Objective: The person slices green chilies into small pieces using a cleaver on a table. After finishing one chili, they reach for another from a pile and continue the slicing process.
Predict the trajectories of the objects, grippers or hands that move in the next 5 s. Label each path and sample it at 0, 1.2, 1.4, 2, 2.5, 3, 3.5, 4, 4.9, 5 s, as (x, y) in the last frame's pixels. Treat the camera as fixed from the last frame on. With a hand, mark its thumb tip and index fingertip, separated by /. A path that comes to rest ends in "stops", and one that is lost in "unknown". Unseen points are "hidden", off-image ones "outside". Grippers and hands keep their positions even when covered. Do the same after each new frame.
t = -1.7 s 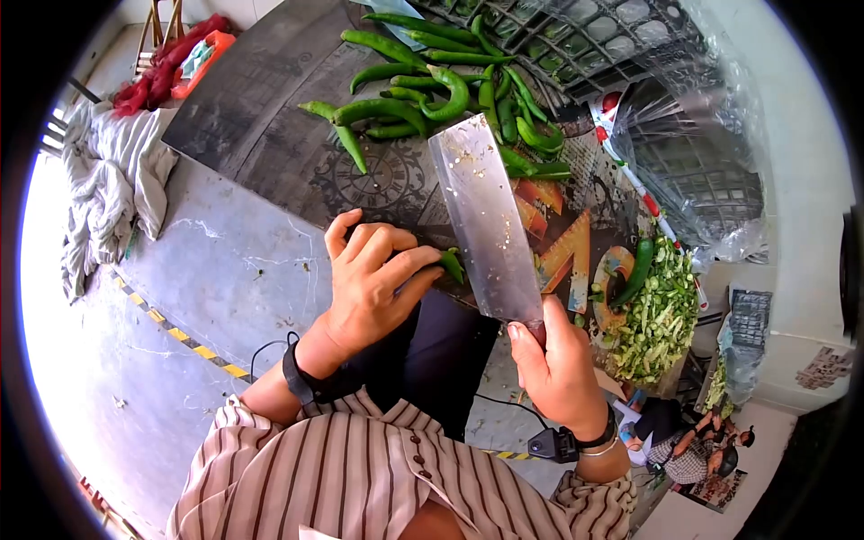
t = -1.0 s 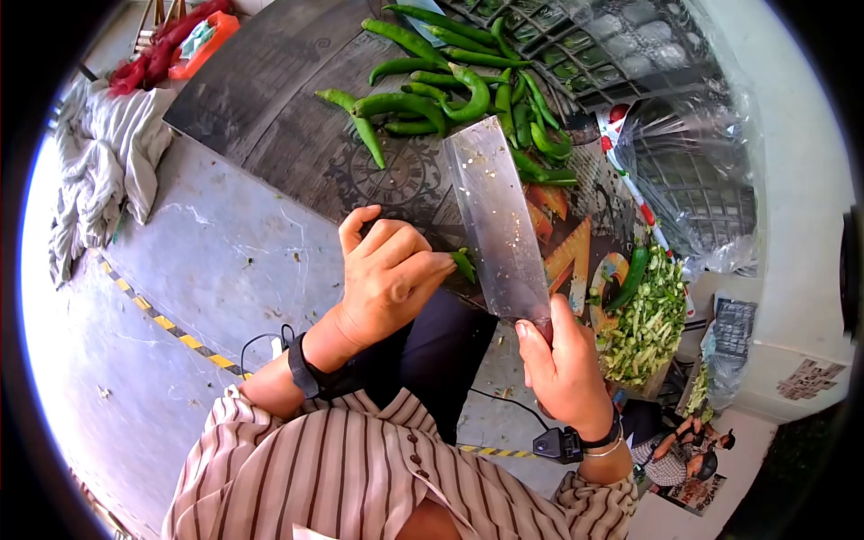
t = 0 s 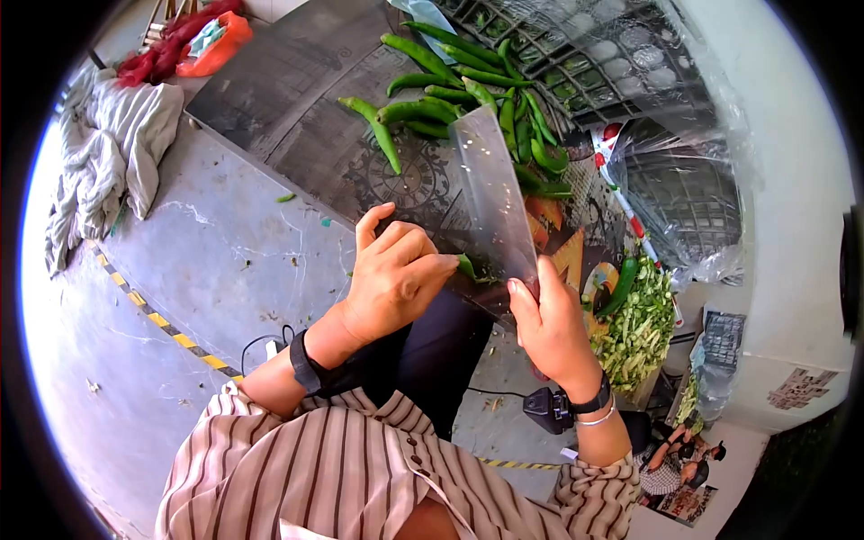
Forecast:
steel cleaver: (498, 205) (477, 228) (485, 196) (489, 239) (483, 240) (491, 208) (626, 231) (554, 255) (503, 244) (505, 244)
green chili piece: (464, 266) (462, 265) (463, 265) (457, 265) (459, 267) (460, 267) (462, 266) (482, 271) stops
right hand: (507, 289)/(526, 285) (497, 307)/(517, 300) (502, 278)/(522, 278) (515, 322)/(534, 321) (508, 324)/(530, 319) (505, 292)/(523, 291) (601, 327)/(600, 323) (550, 336)/(562, 341) (521, 325)/(539, 322) (522, 324)/(540, 322)

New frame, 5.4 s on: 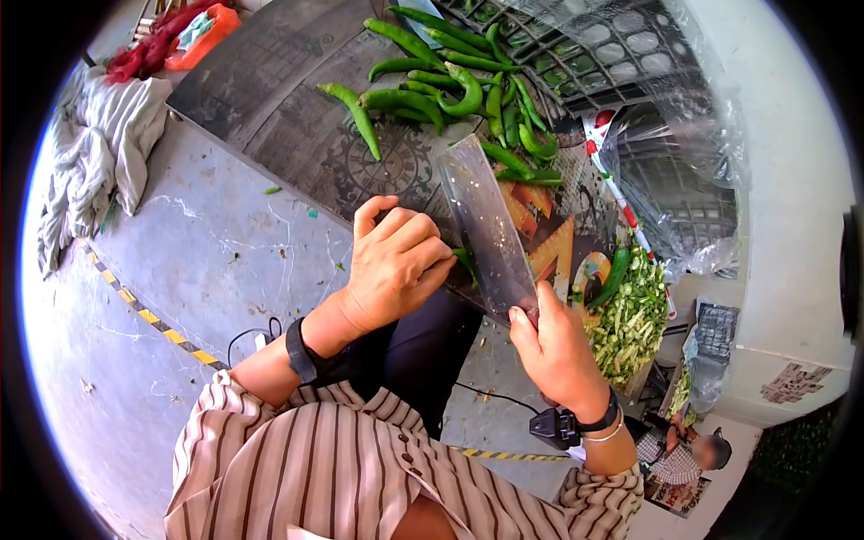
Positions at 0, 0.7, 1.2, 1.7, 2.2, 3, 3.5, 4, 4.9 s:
steel cleaver: (489, 235) (487, 221) (472, 218) (493, 212) (491, 218) (475, 225) (475, 212) (485, 215) (451, 230)
right hand: (508, 313)/(526, 310) (509, 302)/(528, 300) (496, 296)/(514, 293) (511, 295)/(529, 295) (509, 298)/(526, 297) (500, 307)/(518, 304) (502, 290)/(520, 287) (510, 298)/(528, 299) (494, 300)/(514, 294)

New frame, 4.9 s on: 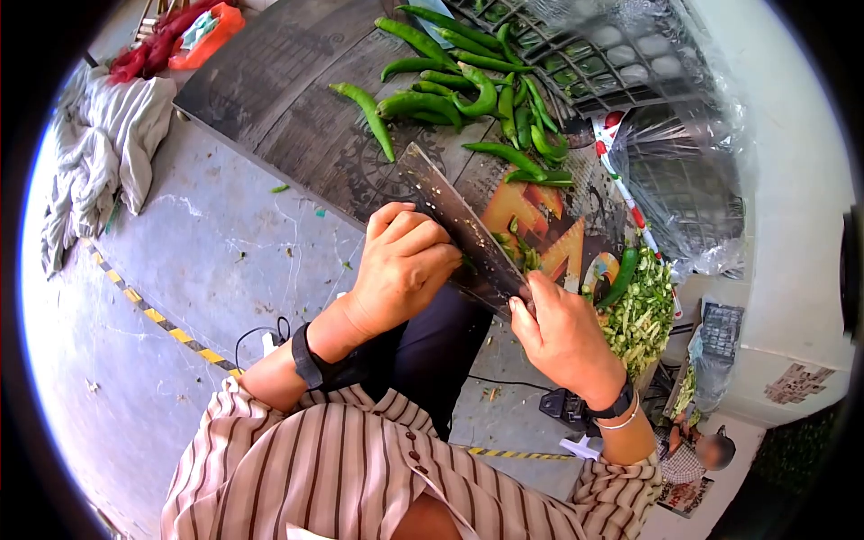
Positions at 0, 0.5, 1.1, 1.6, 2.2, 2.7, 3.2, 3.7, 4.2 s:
steel cleaver: (466, 232) (487, 215) (459, 205) (517, 273) (564, 295) (600, 354) (572, 368) (589, 347) (590, 347)
left hand: (451, 265)/(455, 258) (451, 267)/(454, 258) (454, 266)/(456, 258) (417, 271)/(432, 258) (406, 280)/(422, 269) (485, 282)/(517, 259) (541, 301)/(584, 273) (535, 292)/(583, 264) (535, 290)/(580, 259)
right hand: (509, 303)/(528, 297) (521, 294)/(539, 291) (498, 282)/(513, 278) (525, 341)/(520, 340) (557, 341)/(551, 341) (583, 391)/(577, 394) (554, 409)/(548, 416) (572, 386)/(565, 395) (573, 385)/(567, 389)

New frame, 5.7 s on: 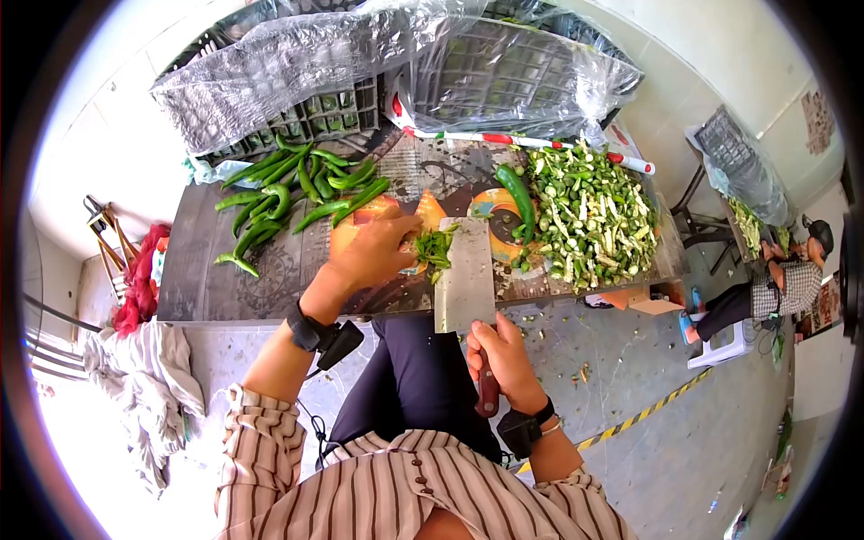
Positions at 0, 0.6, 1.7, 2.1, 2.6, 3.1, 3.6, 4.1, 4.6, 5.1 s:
steel cleaver: (464, 279) (456, 281) (463, 289) (506, 269) (550, 172) (481, 269) (449, 264) (451, 265) (456, 252) (463, 244)
bunch of chili slices: (435, 248) (448, 252) (455, 259) (495, 235) hidden hidden hidden hidden hidden hidden
left hand: (409, 257)/(418, 220) (431, 268)/(438, 230) (356, 272)/(354, 258) (336, 271)/(332, 262) stops
right hand: (474, 323)/(475, 333) (467, 323)/(468, 333) (474, 333)/(474, 342) (533, 307)/(533, 324) (570, 211)/(568, 219) (505, 311)/(509, 319) (468, 298)/(474, 307) (469, 297)/(473, 308) (471, 290)/(476, 302) (480, 280)/(485, 291)

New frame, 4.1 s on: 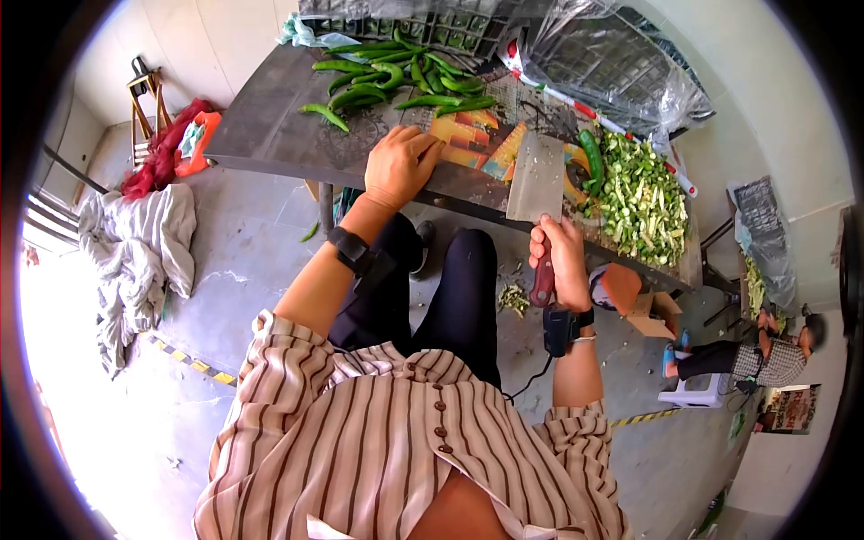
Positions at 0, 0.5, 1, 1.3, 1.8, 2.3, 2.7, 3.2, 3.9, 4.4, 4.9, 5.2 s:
steel cleaver: (537, 182) (546, 172) (550, 170) (551, 169) (551, 168) (550, 171) (556, 191) (550, 173) (550, 167) (549, 168) (655, 119) (562, 113)
curved green chili: (429, 100) (429, 100) (429, 100) (429, 100) (429, 100) (429, 100) (429, 100) (429, 100) (429, 100) (441, 102) (443, 123) (446, 135)
left hand: (438, 147)/(435, 142) (436, 144)/(433, 143) (438, 146)/(433, 145) (440, 152)/(438, 148) (424, 310)/(425, 304) (424, 347)/(425, 346) (434, 343)/(436, 346) (430, 316)/(432, 317) (444, 262)/(448, 256) (424, 123)/(430, 101) (421, 128)/(426, 114) (431, 147)/(433, 127)
right hand: (543, 215)/(542, 227) (549, 209)/(548, 222) (556, 205)/(555, 217) (556, 206)/(555, 219) (558, 206)/(556, 221) (557, 212)/(556, 221) (559, 220)/(557, 228) (561, 211)/(559, 220) (559, 206)/(558, 218) (560, 207)/(557, 217) (639, 157)/(624, 163) (569, 156)/(568, 166)

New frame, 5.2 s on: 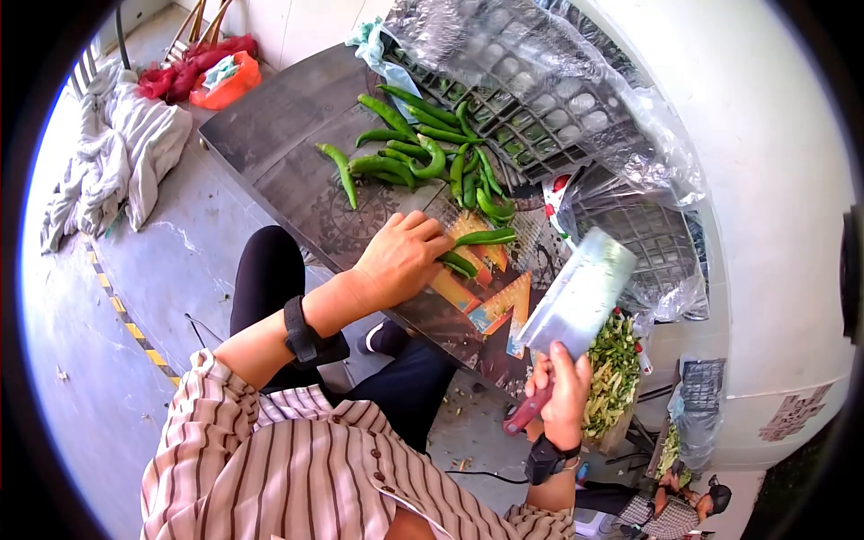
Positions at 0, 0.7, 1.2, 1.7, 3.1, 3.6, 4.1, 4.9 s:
steel cleaver: (578, 297) (531, 278) (515, 255) (486, 256) (455, 257) (461, 262) (442, 243) (440, 244)
curved green chili: (455, 262) (464, 283) (462, 278) (462, 282) (461, 279) hidden hidden hidden
left hand: (434, 266)/(447, 247) (439, 291)/(460, 274) (435, 288)/(451, 271) (432, 306)/(456, 283) stops
right hand: (560, 344)/(554, 350) (532, 329)/(530, 334) (518, 308)/(517, 309) (508, 309)/(509, 303) (492, 293)/(492, 289) (502, 302)/(502, 301) (484, 286)/(483, 283) (481, 289)/(485, 287)

